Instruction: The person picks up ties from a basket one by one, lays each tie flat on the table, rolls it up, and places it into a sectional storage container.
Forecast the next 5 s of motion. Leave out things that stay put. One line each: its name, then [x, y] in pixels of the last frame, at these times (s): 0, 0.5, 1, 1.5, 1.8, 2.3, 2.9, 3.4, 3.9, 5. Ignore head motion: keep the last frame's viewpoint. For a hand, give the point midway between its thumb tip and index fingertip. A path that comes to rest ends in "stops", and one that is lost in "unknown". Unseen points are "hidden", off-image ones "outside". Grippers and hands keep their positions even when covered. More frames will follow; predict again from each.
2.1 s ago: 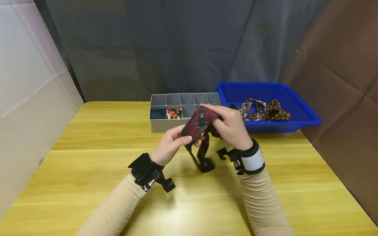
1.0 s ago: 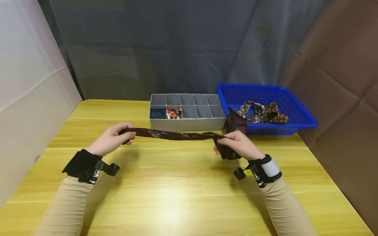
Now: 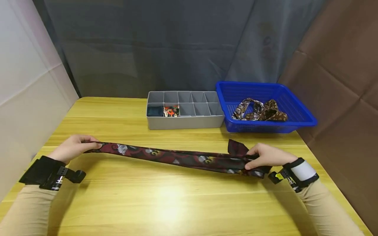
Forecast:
maroon patterned tie: [184, 159] [187, 158] [190, 154] [192, 153] [199, 154] [195, 154] [219, 154] stops
left hand: [105, 146] [102, 153] [105, 156] [105, 158] [114, 160] [112, 156] [118, 140] [136, 148] [136, 154] [141, 149]
right hand: [251, 167] [265, 154] [271, 144] [276, 144] [282, 144] [262, 147] [163, 158] [146, 158] [143, 163] [149, 164]

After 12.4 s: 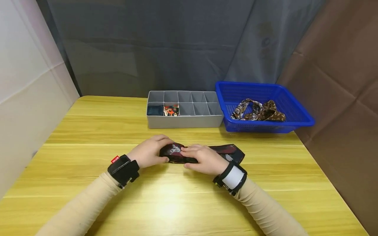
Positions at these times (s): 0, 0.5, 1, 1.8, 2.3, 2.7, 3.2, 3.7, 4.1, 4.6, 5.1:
maroon patterned tie: [180, 153] [176, 153] [175, 157] [167, 154] [155, 149] [171, 149] [181, 152] [182, 153] [172, 151] [168, 150] [161, 144]
left hand: [175, 152] [170, 151] [174, 159] [157, 153] [157, 142] [176, 153] [182, 158] [182, 157] [174, 146] [162, 139] [165, 136]
right hand: [186, 161] [183, 156] [180, 159] [173, 160] [164, 157] [179, 158] [199, 153] [200, 155] [182, 158] [178, 159] [171, 155]

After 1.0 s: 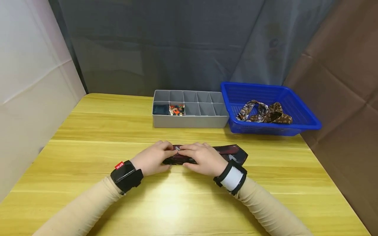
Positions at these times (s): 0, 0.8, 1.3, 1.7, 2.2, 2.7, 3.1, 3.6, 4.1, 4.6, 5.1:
maroon patterned tie: [180, 157] [172, 154] [160, 148] [176, 149] [186, 152] [187, 153] [177, 150] [173, 149] [166, 144] [181, 152] [179, 150]
left hand: [179, 158] [162, 152] [162, 141] [181, 153] [187, 158] [187, 157] [179, 146] [168, 138] [170, 136] [186, 152] [187, 162]
right hand: [185, 159] [178, 159] [169, 157] [184, 158] [204, 153] [205, 156] [188, 158] [183, 159] [176, 155] [192, 153] [187, 139]

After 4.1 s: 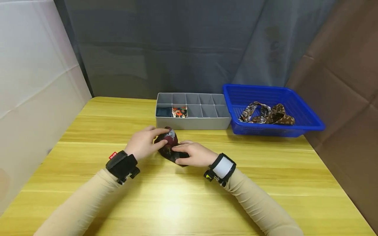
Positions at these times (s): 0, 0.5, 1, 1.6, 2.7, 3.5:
maroon patterned tie: [169, 145] [184, 153] [182, 151] [178, 155] [196, 143] hidden
left hand: [173, 137] [188, 153] [189, 163] [182, 166] [196, 143] unknown
right hand: [179, 156] [194, 154] [189, 140] [183, 147] [200, 136] unknown

